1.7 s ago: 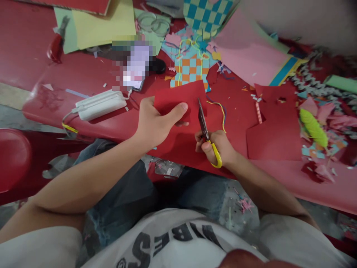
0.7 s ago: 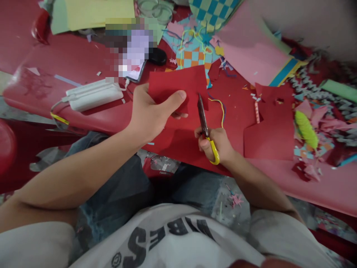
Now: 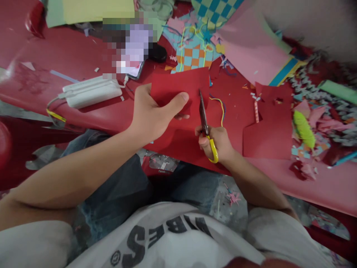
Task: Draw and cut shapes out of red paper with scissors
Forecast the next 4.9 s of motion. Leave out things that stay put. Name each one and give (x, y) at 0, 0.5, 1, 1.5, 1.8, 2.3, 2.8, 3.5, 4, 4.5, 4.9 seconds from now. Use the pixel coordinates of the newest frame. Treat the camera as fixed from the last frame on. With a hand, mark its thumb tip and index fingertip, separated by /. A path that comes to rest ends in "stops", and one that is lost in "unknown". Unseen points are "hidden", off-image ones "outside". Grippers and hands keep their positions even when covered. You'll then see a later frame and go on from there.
scissors with yellow and red handles: (207, 131) (207, 130) (207, 129) (244, 107) (243, 109) (248, 111) (202, 135) stops
red paper piece: (182, 91) (181, 89) (178, 85) (194, 121) (198, 112) (200, 104) (177, 64) (180, 72) (182, 74) stops
left hand: (194, 90)/(181, 95) (191, 90)/(179, 93) (194, 87)/(176, 91) (195, 129)/(188, 123) (193, 120)/(184, 106) (202, 109)/(183, 115) (181, 75)/(170, 83) (177, 75)/(172, 86) (187, 91)/(172, 93) (186, 83)/(177, 93) (184, 80)/(176, 91)
right hand: (198, 140)/(196, 137) (197, 141)/(197, 138) (196, 139)/(198, 139) (206, 120)/(216, 113) (204, 122)/(216, 114) (216, 120)/(221, 114) (201, 155)/(195, 144) (198, 157)/(196, 143) (199, 152)/(196, 142) (200, 153)/(196, 143) (204, 160)/(196, 144)

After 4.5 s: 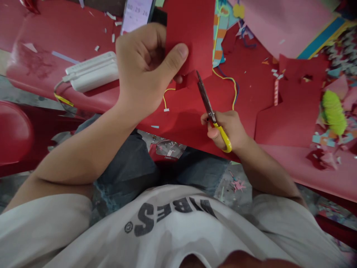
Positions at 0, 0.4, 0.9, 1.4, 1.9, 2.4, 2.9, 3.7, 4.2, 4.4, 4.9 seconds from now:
red paper piece: (191, 37) (189, 35) (190, 36) (190, 37) (190, 36) (190, 36) (188, 31) (184, 22) (189, 31) stops
left hand: (194, 45)/(183, 64) (191, 41)/(182, 60) (194, 48)/(181, 65) (191, 47)/(179, 62) (188, 47)/(181, 59) (178, 52)/(169, 49) (183, 44)/(165, 65) (183, 48)/(170, 62) (180, 57)/(173, 71) (181, 61)/(174, 74) (181, 62)/(172, 74)
right hand: (207, 136)/(203, 127) (211, 143)/(203, 128) (213, 141)/(204, 128) (209, 136)/(204, 127) (204, 134)/(205, 126) (203, 130)/(208, 127) (211, 140)/(203, 122) (203, 132)/(197, 129) (204, 130)/(197, 129) (203, 129)/(197, 128) (206, 132)/(198, 128)

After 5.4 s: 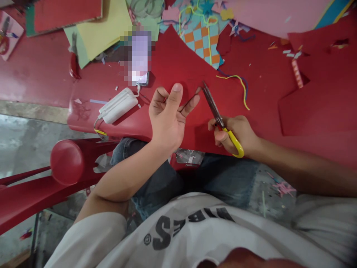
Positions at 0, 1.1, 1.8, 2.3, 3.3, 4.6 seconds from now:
scissors with yellow and red handles: (220, 123) (219, 123) (219, 123) (219, 123) (265, 86) (219, 117)
red paper piece: (180, 60) (179, 60) (177, 60) (167, 59) (221, 98) (191, 37)
left hand: (177, 84)/(173, 95) (174, 82)/(167, 95) (176, 80)/(167, 95) (168, 69)/(161, 91) (216, 97)/(203, 97) (188, 77)/(180, 84)
right hand: (216, 136)/(211, 133) (212, 137)/(212, 133) (209, 135)/(213, 133) (205, 136)/(212, 133) (241, 97)/(240, 125) (209, 126)/(212, 126)

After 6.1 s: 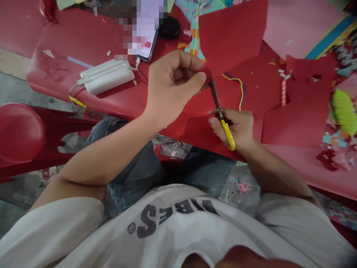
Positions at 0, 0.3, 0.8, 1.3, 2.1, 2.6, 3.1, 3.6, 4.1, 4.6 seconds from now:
scissors with yellow and red handles: (220, 113) (220, 113) (220, 113) (220, 112) (220, 112) (220, 111) (219, 111) (217, 111) (216, 112) (269, 74)
red paper piece: (232, 34) (233, 32) (225, 37) (225, 36) (225, 35) (224, 38) (218, 44) (219, 46) (216, 45) (225, 52)
left hand: (206, 76)/(203, 70) (205, 75)/(203, 69) (202, 75)/(203, 69) (201, 74)/(200, 70) (199, 74)/(198, 69) (199, 76)/(198, 71) (199, 76)/(198, 72) (199, 62)/(194, 74) (198, 57)/(193, 71) (210, 71)/(199, 81)
right hand: (209, 119)/(208, 118) (209, 118)/(208, 117) (208, 120)/(207, 118) (209, 120)/(205, 115) (208, 122)/(204, 110) (208, 122)/(205, 112) (211, 118)/(205, 111) (211, 117)/(206, 114) (206, 116)/(209, 120) (249, 87)/(246, 84)

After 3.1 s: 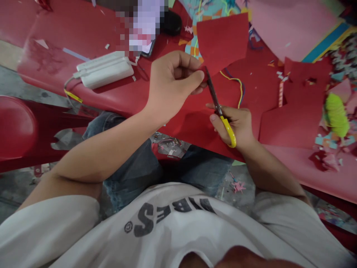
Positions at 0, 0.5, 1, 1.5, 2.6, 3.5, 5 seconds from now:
scissors with yellow and red handles: (219, 110) (217, 110) (215, 111) (269, 75) (287, 74) (221, 115) (221, 115)
red paper piece: (221, 41) (222, 43) (219, 43) (228, 50) (229, 94) (213, 25) (213, 25)
left hand: (201, 73)/(200, 70) (201, 59)/(196, 71) (200, 55)/(194, 68) (211, 69)/(200, 79) (221, 96)/(207, 96) (202, 58)/(199, 62) (203, 53)/(200, 56)
right hand: (210, 117)/(204, 110) (210, 115)/(206, 113) (206, 115)/(208, 119) (249, 86)/(246, 84) (264, 83)/(253, 82) (209, 120)/(208, 125) (209, 119)/(209, 125)

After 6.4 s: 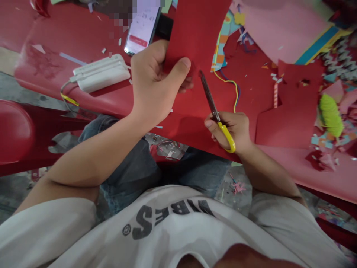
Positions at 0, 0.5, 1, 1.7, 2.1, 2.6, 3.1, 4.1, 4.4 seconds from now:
red paper piece: (196, 34) (194, 32) (192, 37) (189, 34) (200, 51) (203, 56) (202, 57) (204, 53) (206, 48)
left hand: (191, 62)/(189, 67) (188, 59)/(188, 64) (193, 61)/(191, 70) (192, 60)/(191, 70) (201, 72)/(200, 82) (203, 76)/(199, 88) (203, 79)/(201, 88) (204, 77)/(201, 85) (208, 74)/(199, 83)

